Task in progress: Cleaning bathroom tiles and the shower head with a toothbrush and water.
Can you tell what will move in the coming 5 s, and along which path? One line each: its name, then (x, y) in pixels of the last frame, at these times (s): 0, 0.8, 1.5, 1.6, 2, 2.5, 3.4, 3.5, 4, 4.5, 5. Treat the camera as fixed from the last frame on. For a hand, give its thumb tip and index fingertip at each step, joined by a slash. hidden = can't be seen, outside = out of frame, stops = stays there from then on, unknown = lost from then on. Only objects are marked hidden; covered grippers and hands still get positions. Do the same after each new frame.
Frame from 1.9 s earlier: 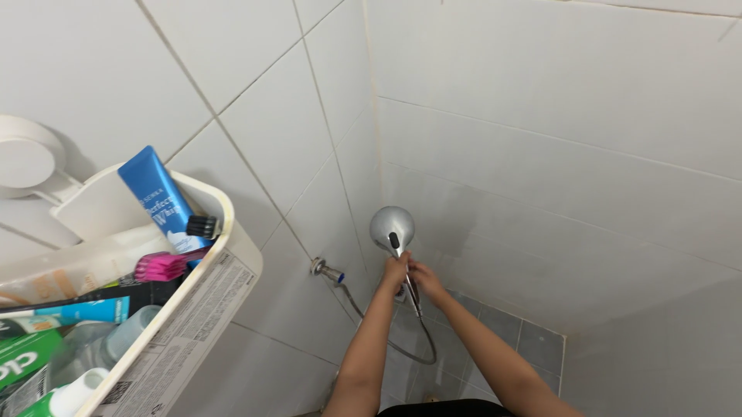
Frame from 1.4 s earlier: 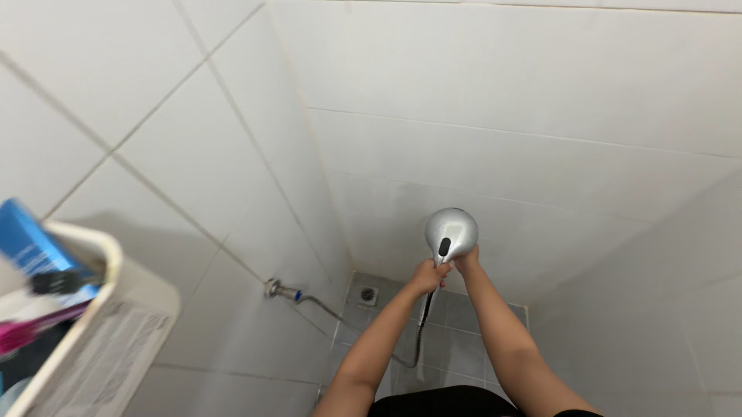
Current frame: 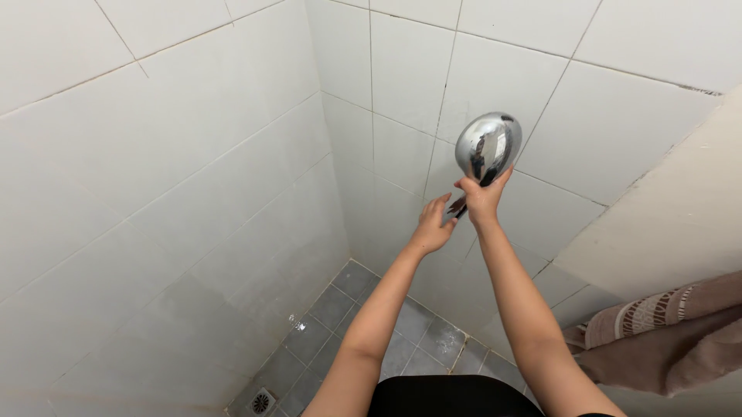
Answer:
chrome handheld shower head: (485, 156) (585, 127) (643, 93) (629, 91) (560, 177) (534, 264) (503, 298) (499, 297) (519, 319) (501, 335) (498, 343)
left hand: (455, 221)/(448, 193) (533, 171)/(532, 151) (577, 149)/(570, 119) (574, 153)/(567, 124) (531, 223)/(514, 197) (512, 307)/(503, 282) (486, 342)/(478, 318) (482, 339)/(476, 317) (488, 372)/(477, 356) (472, 390)/(465, 378) (459, 389)/(453, 369)
right hand: (464, 177)/(504, 150) (546, 144)/(592, 127) (588, 111)/(636, 97) (580, 114)/(622, 98) (530, 190)/(571, 181) (512, 272)/(552, 269) (482, 307)/(517, 304) (479, 306)/(517, 304) (492, 322)/(531, 330) (477, 338)/(507, 341) (473, 339)/(506, 353)

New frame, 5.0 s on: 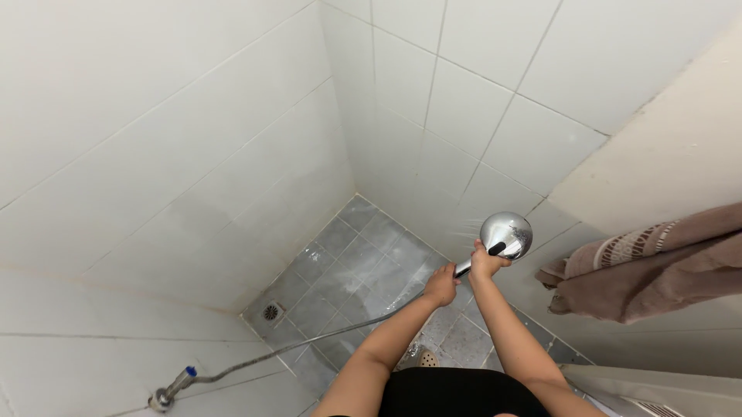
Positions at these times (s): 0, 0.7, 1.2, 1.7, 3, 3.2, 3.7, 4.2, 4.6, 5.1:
chrome handheld shower head: (501, 242) (470, 219) (473, 202) (457, 206) (470, 209) (476, 209) (478, 205) (478, 205) (487, 204) (494, 189)
left hand: (459, 280)/(455, 263) (433, 265)/(427, 249) (422, 246)/(420, 228) (423, 258)/(420, 240) (445, 254)/(436, 247) (447, 254)/(439, 244) (448, 251)/(440, 241) (452, 250)/(442, 241) (460, 246)/(450, 237) (470, 232)/(458, 225)
right hand: (477, 240)/(508, 253) (444, 227)/(469, 221) (443, 208)/(466, 207) (431, 217)/(456, 213) (471, 204)/(466, 198) (484, 192)/(471, 191) (480, 188)/(474, 189) (484, 189)/(474, 187) (494, 190)/(486, 186) (490, 192)/(490, 188)

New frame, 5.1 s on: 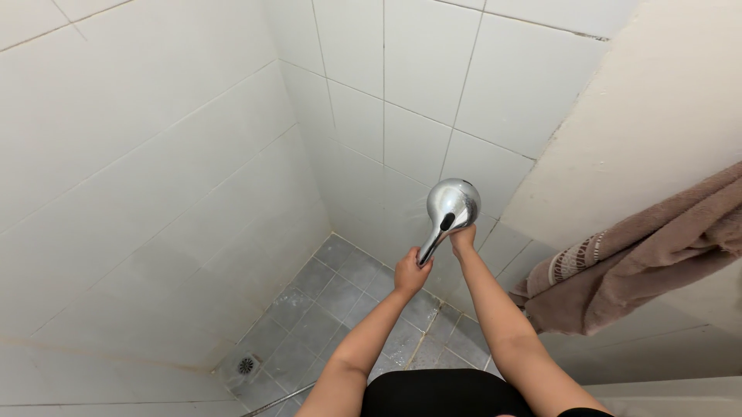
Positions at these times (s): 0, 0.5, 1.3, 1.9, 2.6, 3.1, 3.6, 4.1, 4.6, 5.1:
chrome handheld shower head: (450, 214) (451, 210) (467, 206) (472, 203) (470, 204) (472, 206) (462, 203) (454, 203) (446, 187) (448, 210)
left hand: (433, 256)/(422, 251) (433, 251)/(423, 245) (444, 245)/(434, 238) (448, 242)/(438, 236) (446, 243)/(437, 240) (448, 245)/(439, 242) (439, 243)/(430, 239) (432, 244)/(422, 240) (428, 230)/(418, 223) (423, 259)/(417, 243)
right hand: (451, 218)/(451, 215) (455, 206)/(457, 198) (473, 207)/(481, 201) (480, 211)/(486, 208) (479, 214)/(487, 209) (482, 214)/(489, 211) (470, 211)/(479, 206) (466, 205)/(473, 200) (449, 208)/(451, 198) (427, 226)/(448, 214)

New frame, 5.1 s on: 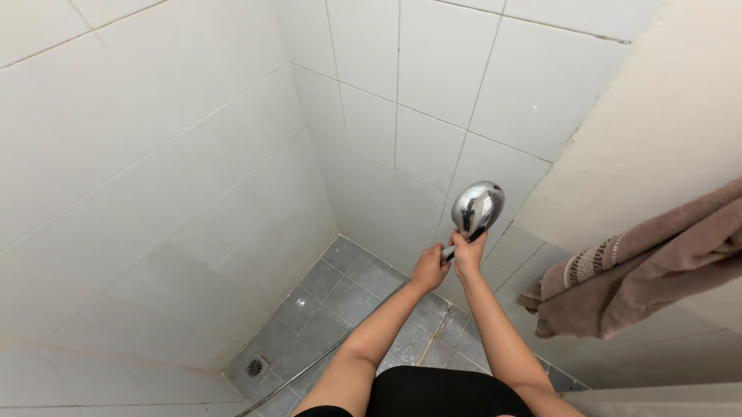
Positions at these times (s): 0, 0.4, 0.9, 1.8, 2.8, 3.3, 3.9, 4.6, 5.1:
chrome handheld shower head: (475, 215) (450, 215) (438, 223) (462, 217) (461, 246) (454, 255) (442, 256) (415, 255) (407, 261)
left hand: (450, 264)/(444, 247) (437, 264)/(430, 247) (415, 219)/(426, 219) (427, 225)/(427, 227) (418, 258)/(419, 251) (431, 269)/(432, 263) (429, 269)/(430, 264) (402, 269)/(402, 271) (398, 278)/(394, 279)
right hand: (454, 231)/(475, 219) (435, 236)/(457, 214) (425, 244)/(448, 223) (446, 234)/(472, 213) (437, 255)/(474, 260) (438, 270)/(463, 266) (429, 270)/(451, 265) (405, 266)/(429, 261) (396, 272)/(421, 267)

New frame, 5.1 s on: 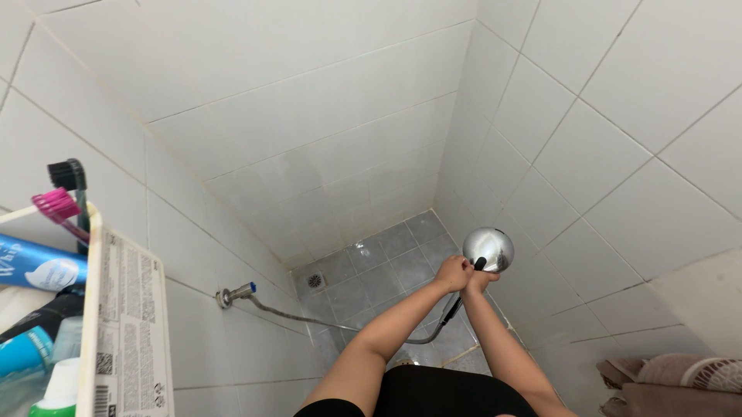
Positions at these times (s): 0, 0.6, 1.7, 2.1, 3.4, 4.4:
chrome handheld shower head: (485, 257) (439, 247) (265, 238) (266, 209) (142, 84) outside
chrome tap with blue knob: (243, 292) (243, 292) (220, 297) (212, 290) (202, 298) (202, 298)
left hand: (474, 265)/(468, 265) (324, 266)/(324, 267) (206, 290)/(219, 284) (200, 276)/(213, 280) (158, 165)/(131, 165) outside
right hand: (469, 261)/(496, 271) (424, 260)/(447, 256) (278, 254)/(274, 226) (275, 227)/(274, 208) (147, 170)/(138, 163) outside

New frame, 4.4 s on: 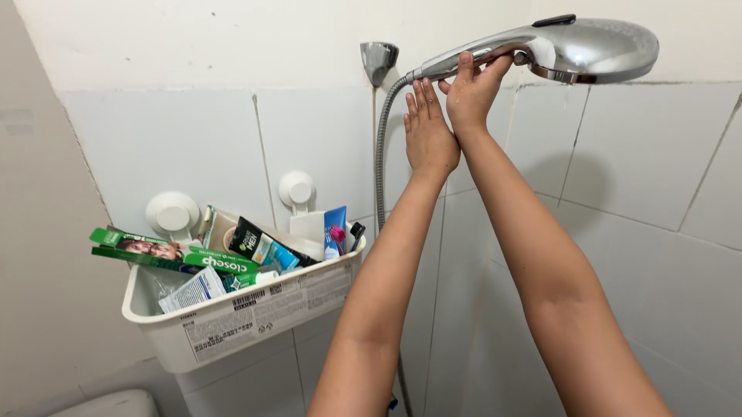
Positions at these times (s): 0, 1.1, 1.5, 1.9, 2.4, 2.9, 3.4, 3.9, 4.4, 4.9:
chrome handheld shower head: (566, 51) (402, 29) hidden hidden hidden hidden hidden hidden hidden hidden
left hand: (451, 124)/(423, 80) (467, 157)/(423, 128) (448, 258)/(449, 229) (511, 387)/(500, 362) (458, 403)/(451, 400) (406, 408)/(418, 394) outside outside/(341, 410) outside/(444, 410) outside
right hand: (464, 53)/(494, 42) (412, 7)/(416, 23) (466, 174)/(459, 182) (467, 356)/(466, 344) (457, 393)/(435, 385) (406, 416)/(399, 384) outside outside/(337, 413) (489, 413)/(521, 401) outside

